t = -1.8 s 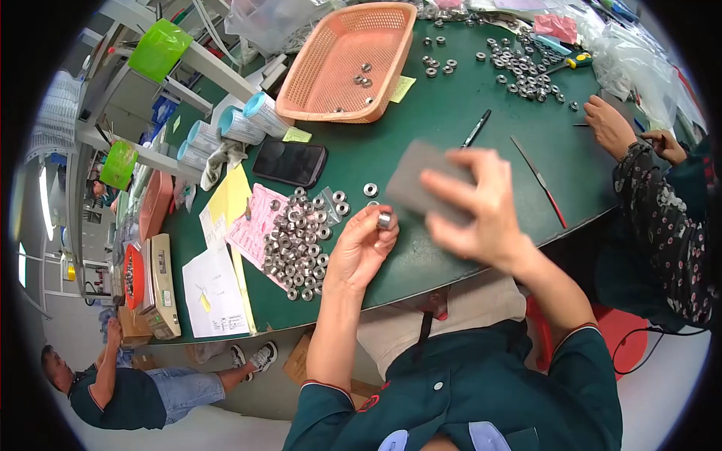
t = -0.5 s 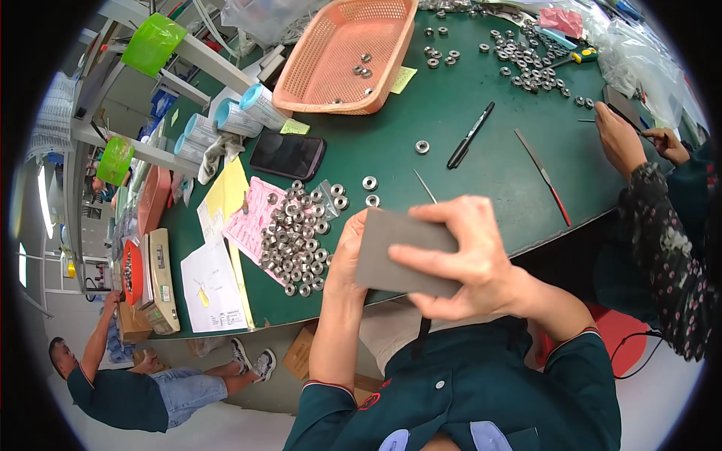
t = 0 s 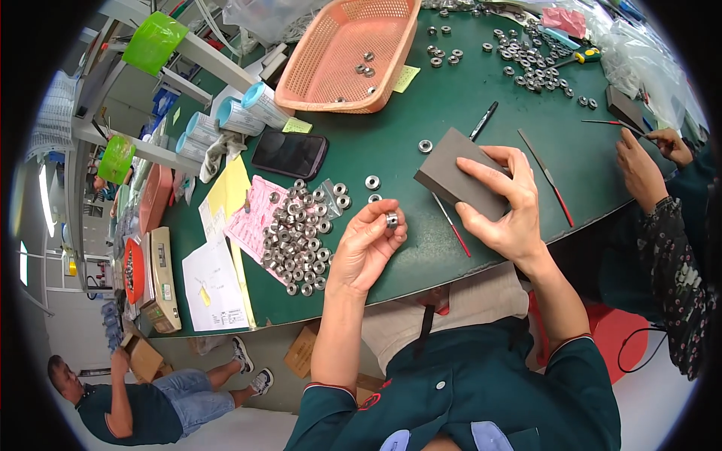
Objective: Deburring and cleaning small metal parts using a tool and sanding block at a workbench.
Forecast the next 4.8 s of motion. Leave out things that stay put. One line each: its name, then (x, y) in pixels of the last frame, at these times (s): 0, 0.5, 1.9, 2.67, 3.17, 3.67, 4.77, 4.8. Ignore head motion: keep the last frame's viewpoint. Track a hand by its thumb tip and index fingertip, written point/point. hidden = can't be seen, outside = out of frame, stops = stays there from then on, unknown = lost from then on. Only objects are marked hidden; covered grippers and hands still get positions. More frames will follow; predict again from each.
gray sanding block: (465, 177) (414, 247) (512, 176) (512, 179) (514, 175) (512, 178) (504, 182) (501, 184)
small metal ring: (391, 220) hidden (341, 71) stops
small metal ring: (375, 200) (375, 200) (375, 200) (390, 182) (389, 181) (388, 181) (395, 192) (395, 192)
left hand: (378, 219)/(388, 209) (378, 218)/(384, 208) (358, 202)/(353, 202) (372, 183)/(388, 170) (369, 181)/(389, 174) (368, 182)/(387, 179) (377, 187)/(399, 187) (377, 187)/(399, 187)
right hand: (467, 208)/(463, 165) (432, 279)/(408, 245) (511, 213)/(520, 169) (509, 214)/(520, 171) (510, 211)/(519, 169) (508, 213)/(518, 169) (500, 214)/(509, 173) (497, 216)/(505, 174)

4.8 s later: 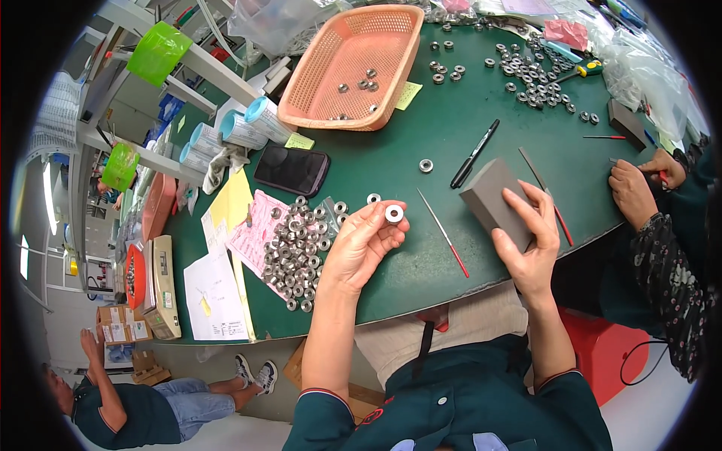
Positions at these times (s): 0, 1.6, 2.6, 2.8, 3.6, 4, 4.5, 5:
thin red-handled needle file: (443, 232) (443, 232) (464, 252) (455, 244) (430, 234) (443, 232) (437, 230) (417, 236)
small metal ring: (394, 213) (392, 218) (391, 215) (390, 220) (400, 227) (399, 224) (402, 226) (388, 225)
left hand: (377, 207)/(399, 208) (371, 208)/(391, 211) (365, 206)/(393, 218) (366, 207)/(393, 223) (381, 216)/(398, 226) (383, 220)/(400, 219) (386, 225)/(399, 215) (372, 229)/(385, 211)
right hand: (495, 237)/(505, 195) (480, 243)/(482, 211) (491, 273)/(508, 264) (473, 259)/(492, 255) (445, 237)/(457, 233) (458, 236)/(474, 231) (482, 239)/(488, 230) (465, 260)/(472, 248)

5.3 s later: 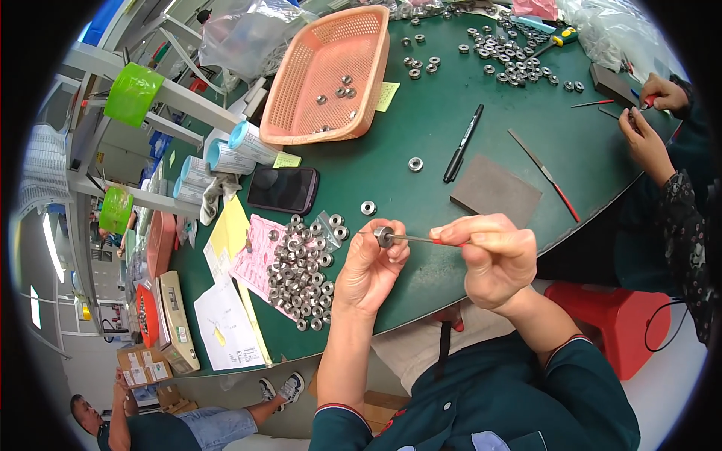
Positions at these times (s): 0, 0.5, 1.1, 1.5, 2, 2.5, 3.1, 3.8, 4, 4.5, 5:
thin red-handled needle file: (426, 239) (417, 245) (438, 244) (449, 248) (441, 257) (455, 253) (440, 265) (435, 269) (436, 270) (421, 281) (436, 277)
small metal ring: (385, 237) (378, 231) (401, 240) (373, 245) (369, 254) (371, 258) (378, 261) (379, 274) (376, 278) (391, 284) (388, 285)
left hand: (361, 243)/(387, 227) (352, 236)/(383, 226) (377, 247)/(400, 231) (344, 253)/(366, 238) (357, 265)/(363, 243) (356, 265)/(368, 248) (359, 265)/(379, 252) (363, 271)/(390, 268) (360, 275)/(387, 273) (362, 280)/(390, 283) (371, 284)/(393, 281)
right hand: (451, 262)/(458, 248) (445, 260)/(468, 250) (468, 254)/(465, 238) (502, 259)/(496, 247) (490, 267)/(483, 247) (500, 258)/(491, 235) (458, 267)/(462, 257) (447, 267)/(456, 260) (451, 269)/(462, 262) (450, 273)/(457, 266) (454, 274)/(463, 262)

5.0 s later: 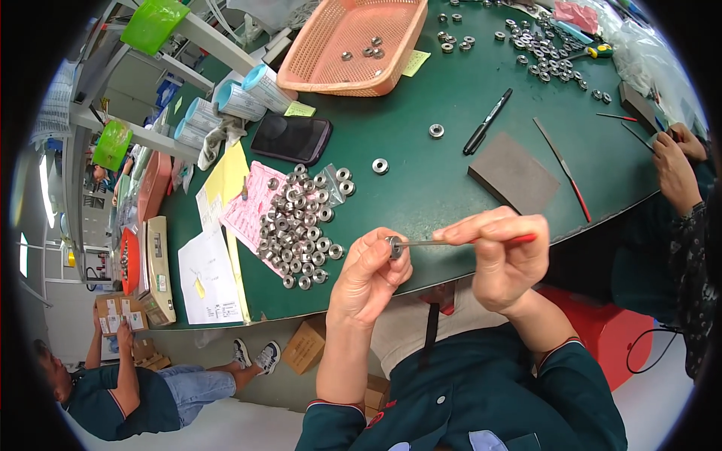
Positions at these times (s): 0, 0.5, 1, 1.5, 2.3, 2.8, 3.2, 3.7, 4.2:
thin red-handled needle file: (453, 241) (461, 253) (438, 265) (449, 271) (497, 233) (496, 219) (484, 227) (483, 223) (486, 232)
small metal ring: (394, 247) (398, 252) (393, 253) (389, 255) (353, 234) (385, 230) (377, 219) (380, 223) (390, 222)
left hand: (376, 242)/(399, 245) (384, 252)/(403, 248) (367, 253)/(388, 244) (366, 252)/(393, 247) (349, 238)/(358, 224) (384, 236)/(373, 223) (361, 218)/(378, 203) (369, 213)/(386, 210) (380, 222)/(397, 210)
right hand: (472, 241)/(485, 230) (475, 253)/(482, 244) (460, 272)/(478, 265) (477, 284)/(488, 275) (527, 239)/(537, 236) (533, 218)/(539, 214) (509, 225)/(514, 222) (507, 218)/(512, 216) (516, 237)/(521, 231)

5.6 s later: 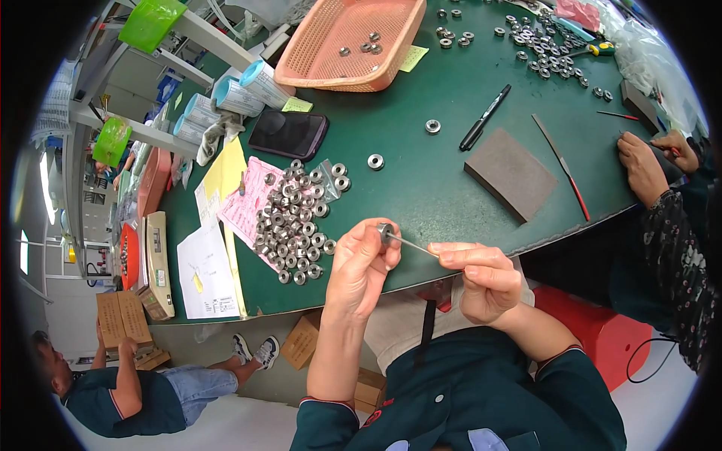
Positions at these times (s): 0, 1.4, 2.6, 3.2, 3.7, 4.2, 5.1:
thin red-handled needle file: (433, 255) (400, 245) (402, 231) (415, 224) (435, 224) (425, 231) (425, 238)
small metal ring: (385, 233) (367, 226) (354, 222) (357, 223) (354, 235) (361, 222) (365, 227)
left hand: (367, 227)/(386, 225) (365, 229)/(369, 213) (350, 231)/(356, 209) (342, 226)/(357, 216) (332, 226)/(350, 220) (344, 225)/(355, 210) (349, 229)/(369, 223)
right hand: (448, 274)/(467, 270) (415, 267)/(404, 260) (436, 241)/(418, 227) (438, 231)/(427, 225) (457, 230)/(448, 221) (452, 239)/(436, 227) (454, 247)/(430, 232)

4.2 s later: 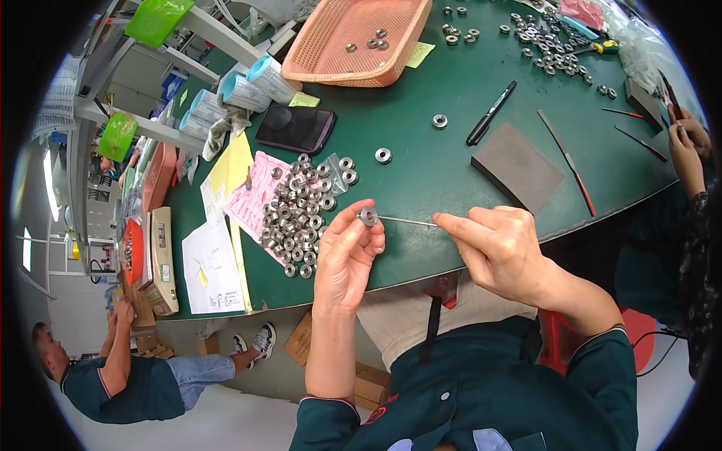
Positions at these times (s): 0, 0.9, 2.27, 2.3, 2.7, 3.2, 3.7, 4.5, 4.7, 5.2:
thin red-handled needle file: (432, 224) (432, 231) (406, 229) (400, 230) (412, 227) (429, 223) (449, 213) (412, 230) (408, 230) (457, 205)
small metal ring: (368, 215) (372, 220) (388, 229) (397, 230) (369, 228) (376, 226) (358, 225) (389, 228) (399, 227) (353, 223)
left hand: (351, 218)/(362, 203) (356, 221)/(376, 216) (368, 216)/(379, 236) (373, 218)/(382, 237) (371, 224)/(374, 233) (362, 224)/(371, 235) (331, 209)/(363, 234) (370, 225)/(376, 236) (376, 222)/(380, 234) (327, 220)/(357, 222)
right hand: (459, 232)/(443, 219) (461, 241)/(437, 225) (445, 237)/(423, 223) (439, 235)/(418, 223) (424, 231)/(434, 227) (437, 225)/(445, 222) (464, 218)/(474, 218) (430, 233)/(442, 233) (429, 229)/(437, 231) (477, 212)/(485, 214)

